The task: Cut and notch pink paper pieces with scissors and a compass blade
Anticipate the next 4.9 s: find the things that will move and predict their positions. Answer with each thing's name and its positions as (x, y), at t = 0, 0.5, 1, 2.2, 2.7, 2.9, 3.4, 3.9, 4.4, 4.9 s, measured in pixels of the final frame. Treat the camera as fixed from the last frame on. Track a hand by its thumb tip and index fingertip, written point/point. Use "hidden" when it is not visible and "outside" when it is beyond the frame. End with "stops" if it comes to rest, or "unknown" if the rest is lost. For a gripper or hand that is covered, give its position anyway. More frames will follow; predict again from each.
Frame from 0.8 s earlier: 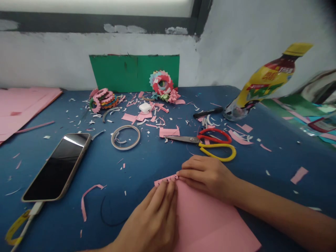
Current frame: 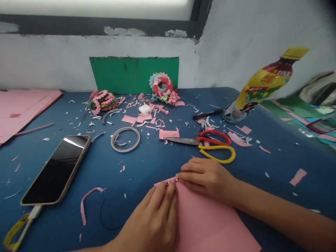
pink paper sheet: (205, 218) (202, 208) (199, 203) (196, 203) (195, 202) (195, 204) (193, 203) (193, 202) (191, 207) (193, 189)
blue and silver compass: (205, 125) (205, 125) hidden (193, 133) (200, 147) (204, 156) (203, 161) (198, 157) (207, 174) hidden
left hand: (173, 215)/(179, 193) (174, 210)/(179, 193) (173, 210)/(179, 193) (171, 207)/(178, 193) (170, 209)/(178, 196) (170, 208)/(178, 196) (172, 209)/(179, 193) (172, 209)/(178, 194) (171, 209)/(179, 195) (173, 212)/(178, 197)
right hand: (183, 180)/(178, 179) (206, 134)/(203, 135) (198, 125)/(209, 127) (172, 145)/(165, 133) (197, 152)/(178, 154) (204, 155)/(192, 174) (189, 165)/(196, 184) (185, 155)/(194, 175) (186, 178)/(193, 191) (184, 217)/(168, 209)

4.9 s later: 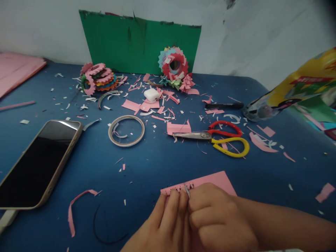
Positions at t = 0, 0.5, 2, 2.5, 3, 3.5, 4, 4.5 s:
pink paper sheet: (210, 203) (211, 225) outside outside (200, 217) outside (200, 199) (200, 185)
small pink strip with black marks: (177, 188) (177, 188) outside outside outside (214, 162) (202, 221) (195, 205)
left hand: (185, 230)/(189, 208) (183, 226)/(191, 206) (177, 228)/(171, 219) (187, 251)/(164, 246) outside/(162, 250) outside (182, 233)/(156, 228) outside/(187, 240)

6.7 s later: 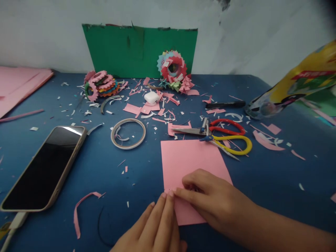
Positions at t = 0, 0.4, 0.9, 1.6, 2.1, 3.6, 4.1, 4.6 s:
pink paper sheet: (193, 175) (194, 177) (194, 176) (193, 177) (201, 180) hidden hidden (192, 173)
small pink strip with black marks: (175, 191) (177, 191) (176, 191) (183, 189) (185, 190) hidden hidden (180, 191)
blue and silver compass: (210, 138) (210, 138) (210, 138) (210, 138) (210, 138) hidden (222, 186) (219, 198)
right hand: (187, 194)/(172, 192) (197, 197)/(185, 198) (195, 196)/(183, 197) (206, 194)/(191, 196) (238, 145)/(227, 143) unknown

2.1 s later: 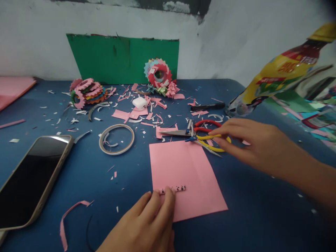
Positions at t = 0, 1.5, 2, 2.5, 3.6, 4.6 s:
pink paper sheet: (186, 178) hidden hidden (180, 173) (182, 181) (154, 230)
small pink strip with black marks: (173, 190) hidden hidden (168, 191) (174, 195) (199, 238)
blue and silver compass: (195, 139) hidden (207, 182) (207, 194) (156, 146) (156, 146)

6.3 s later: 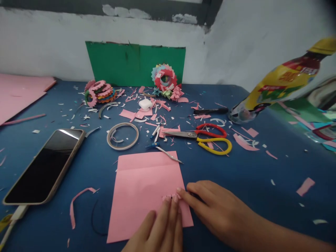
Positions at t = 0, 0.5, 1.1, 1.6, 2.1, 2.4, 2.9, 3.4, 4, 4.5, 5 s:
blue and silver compass: (159, 146) (159, 146) (159, 146) (159, 146) (159, 146) (157, 144) (164, 150) (179, 134) (191, 160) (196, 173) (203, 181)
right hand: (197, 206)/(178, 193) (198, 205)/(180, 193) (197, 201)/(179, 193) (201, 195)/(189, 194) (198, 192)/(189, 192) (177, 160)/(178, 157) (186, 174)/(186, 176) (182, 177)/(183, 176) (171, 194)/(171, 191) (174, 197)/(173, 200) (182, 198)/(185, 202)

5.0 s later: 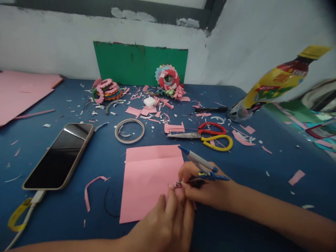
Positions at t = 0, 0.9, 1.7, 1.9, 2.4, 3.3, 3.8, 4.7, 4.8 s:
pink paper sheet: (155, 181) (159, 180) (161, 187) (165, 184) (177, 156) (173, 149) stops
small pink strip with black marks: (179, 184) (191, 188) (190, 187) (193, 182) (188, 179) (165, 163) (160, 161) stops
blue and silver compass: (205, 172) (218, 142) (208, 143) stops
left hand: (202, 244)/(190, 198) (192, 225)/(192, 208) (151, 228)/(148, 170) (147, 220)/(151, 161) (158, 184)/(161, 171) (161, 189)/(166, 173) (162, 186)/(165, 170) unknown
right hand: (187, 184)/(190, 187) (212, 152)/(228, 168) (199, 186)/(192, 183) (201, 187)/(195, 184) (196, 183)/(192, 180) (171, 164)/(164, 165) (176, 166)/(165, 164) (179, 165)/(169, 160) (179, 165)/(169, 160)

